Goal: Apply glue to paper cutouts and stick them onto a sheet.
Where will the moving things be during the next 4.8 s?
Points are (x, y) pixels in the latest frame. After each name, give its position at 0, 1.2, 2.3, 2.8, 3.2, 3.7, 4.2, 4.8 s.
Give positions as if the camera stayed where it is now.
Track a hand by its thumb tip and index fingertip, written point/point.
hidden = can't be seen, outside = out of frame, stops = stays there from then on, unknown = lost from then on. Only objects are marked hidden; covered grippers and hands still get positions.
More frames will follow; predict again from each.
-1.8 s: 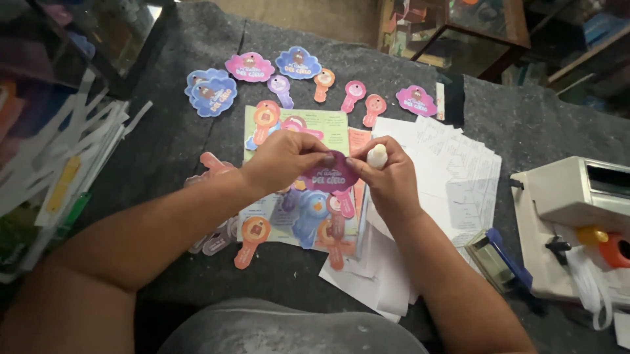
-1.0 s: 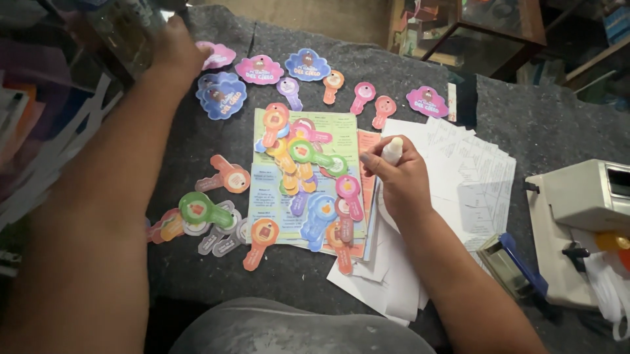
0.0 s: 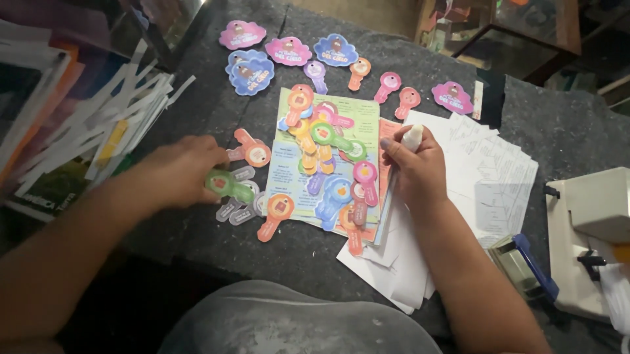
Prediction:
small white glue bottle: (412, 139) (400, 140) stops
green key cutout: (227, 186) (232, 155) (349, 135) stops
coral red key cutout: (185, 192) (185, 192) (185, 192) (209, 188) (210, 183) (245, 160) (254, 157) (243, 146)
blue key cutout: (152, 200) (152, 200) (152, 200) (170, 200) (181, 200) (213, 189) (223, 173) (217, 176)
left hand: (217, 202)/(223, 168) (220, 173)/(220, 152) (184, 224)/(154, 165) (211, 196)/(207, 163) (206, 192)/(207, 161) (238, 170)/(243, 140) (248, 170)/(246, 142) (245, 164)/(237, 145)
right hand: (382, 141)/(396, 138) (372, 147)/(385, 140) stops

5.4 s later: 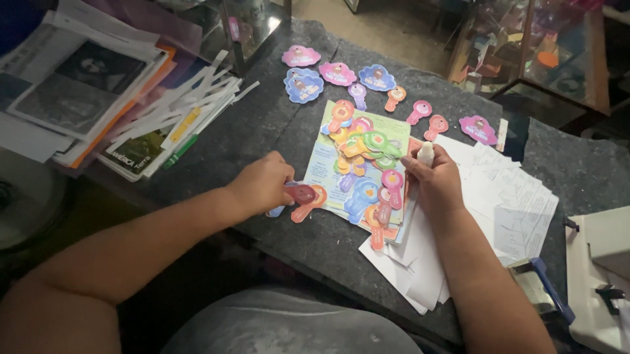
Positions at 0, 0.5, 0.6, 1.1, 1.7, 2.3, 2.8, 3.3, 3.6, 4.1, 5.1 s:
small white glue bottle: (425, 154) (425, 154) (425, 154) (427, 153) (429, 153) (431, 154) (437, 155) (441, 157) (447, 153) stops
coral red key cutout: (299, 193) (281, 172) (302, 185) (314, 201) (366, 149) (373, 138) (398, 149) (403, 156) stops
blue key cutout: (277, 208) (260, 198) (276, 208) (287, 214) (332, 183) (372, 157) hidden hidden hidden hidden hidden
orange key cutout: (310, 202) (310, 202) (310, 202) (302, 211) (351, 167) hidden hidden hidden hidden hidden hidden
left hand: (291, 206)/(286, 187) (276, 194)/(278, 150) (293, 206)/(302, 166) (307, 217)/(311, 193) (356, 166)/(362, 141) (374, 146)/(373, 128) (391, 145)/(393, 145) (394, 150)/(392, 158) (396, 155)/(392, 157) (398, 156)/(400, 141) (399, 157)/(410, 145)
right hand: (401, 158)/(411, 155) (400, 158)/(411, 154) (400, 158)/(411, 154) (401, 156)/(413, 154) (405, 155)/(416, 151) (403, 156)/(417, 151) (411, 153)/(422, 151) (417, 157)/(429, 150) (423, 147)/(434, 146) (419, 150)/(431, 154) (414, 158)/(428, 151)

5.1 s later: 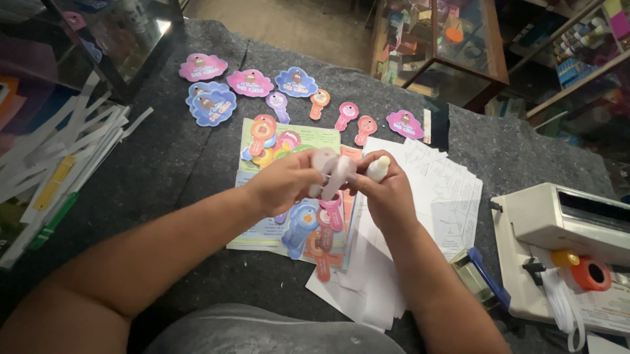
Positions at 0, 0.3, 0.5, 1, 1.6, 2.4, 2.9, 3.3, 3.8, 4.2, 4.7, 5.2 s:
small white glue bottle: (378, 168) (372, 165) (381, 152) (361, 169) (364, 172) (367, 172) (356, 180) (358, 177) (350, 186) (364, 176) (383, 151) (387, 163)
coral red key cutout: (338, 175) (336, 178) (331, 170) (331, 173) (334, 179) (334, 177) (333, 177) (332, 173) (329, 168) (327, 168) (311, 164) (318, 180)
left hand: (329, 181)/(339, 166) (325, 178)/(332, 169) (319, 170)/(327, 162) (326, 174)/(338, 163) (326, 179)/(340, 172) (321, 174)/(331, 166) (319, 174)/(329, 165) (320, 171)/(329, 163) (315, 168)/(321, 161) (311, 166)/(316, 156) (335, 183)/(336, 159) (331, 177)/(349, 184)
right hand: (345, 176)/(359, 166) (346, 177)/(359, 161) (368, 162)/(379, 149) (346, 175)/(358, 159) (349, 170)/(359, 164) (350, 167)/(358, 163) (340, 179)/(347, 173) (340, 176)/(349, 169) (335, 187)/(342, 177) (347, 177)/(356, 169) (382, 153)/(385, 145) (398, 155)/(394, 161)

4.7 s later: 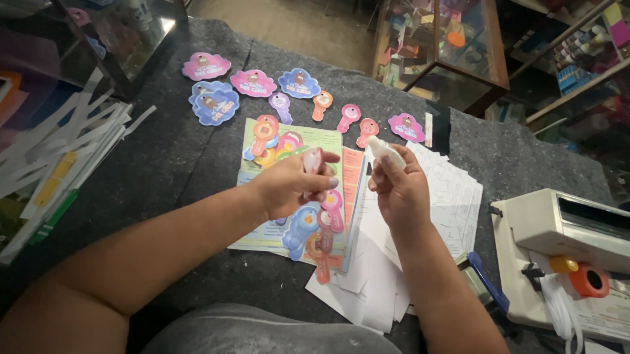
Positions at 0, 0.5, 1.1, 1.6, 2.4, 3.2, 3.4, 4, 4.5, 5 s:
small white glue bottle: (385, 153) (389, 166) (365, 181) (393, 169) (381, 168) (410, 154) (407, 131) (382, 122) (359, 185) (354, 190)
coral red key cutout: (313, 165) (320, 182) (328, 196) (344, 184) (338, 178) (366, 165) (369, 150) (364, 137) stops
blue key cutout: hidden hidden (307, 169) hidden hidden hidden hidden (293, 181) (304, 172) hidden
left hand: (337, 185)/(338, 160) (333, 179)/(351, 185) (323, 215)/(337, 213) (336, 190)/(331, 191) (329, 196)/(330, 194) (328, 209)/(326, 209) (327, 212)/(326, 212) (303, 166)/(297, 170) (306, 184)/(298, 171) (326, 199)/(325, 188)
right hand: (384, 156)/(387, 148) (400, 158)/(396, 164) (335, 192)/(349, 179) (359, 175)/(375, 168) (351, 171)/(365, 169) (381, 157)/(394, 157) (383, 141)/(395, 138) (375, 132)/(383, 123) (337, 200)/(347, 184) (340, 203)/(344, 189)

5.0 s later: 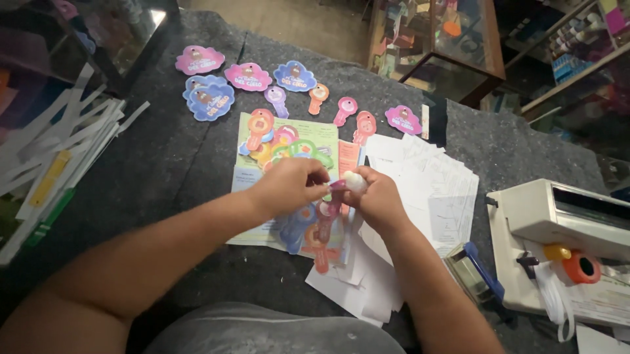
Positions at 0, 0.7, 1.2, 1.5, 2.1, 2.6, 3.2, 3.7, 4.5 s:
small white glue bottle: (354, 182) (366, 175) (371, 176) (380, 171) (367, 164) (358, 181) (357, 179) (368, 177) (364, 181)
left hand: (327, 191)/(326, 180) (336, 179)/(336, 173) (343, 205)/(348, 184) (339, 188)/(352, 180) (325, 180)/(341, 163) (321, 179)/(335, 158) (325, 187)/(343, 164) (324, 182)/(339, 160) (321, 179)/(335, 157)
right hand: (341, 195)/(344, 181) (341, 190)/(343, 186) (339, 188)/(343, 189) (350, 183)/(353, 186) (361, 175)/(377, 163) (347, 184)/(355, 171) (347, 178)/(355, 171) (359, 174)/(365, 170) (352, 180)/(361, 175)

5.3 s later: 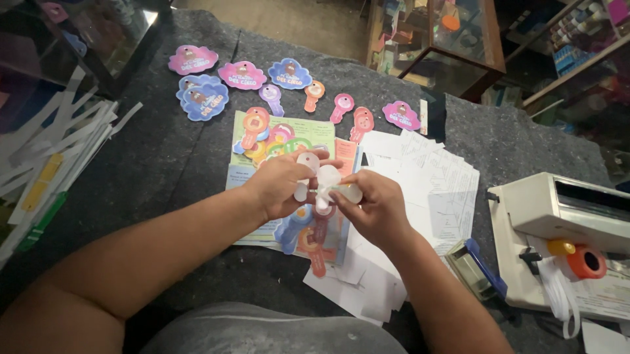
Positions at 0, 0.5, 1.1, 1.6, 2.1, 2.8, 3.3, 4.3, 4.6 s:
small white glue bottle: (345, 194) (346, 192) (336, 205) (352, 185) (365, 179) (402, 158) (364, 180) (388, 162) (388, 161)
magenta key cutout: (327, 185) (328, 180) (326, 182) (329, 179) (327, 176) (316, 185) (328, 192) (346, 174) (347, 174)
left hand: (319, 174)/(331, 154) (317, 176)/(324, 157) (322, 184)/(329, 157) (321, 183)/(327, 158) (318, 180)/(327, 154) (328, 187)/(352, 178) (330, 205)/(353, 184) (330, 183)/(331, 188) (330, 184)/(330, 186)
right hand: (331, 192)/(340, 183) (333, 192)/(340, 186) (322, 205)/(327, 196) (342, 182)/(348, 180) (358, 179)/(363, 173) (388, 174)/(398, 149) (337, 190)/(355, 175) (358, 170)/(374, 165) (358, 169)/(375, 164)

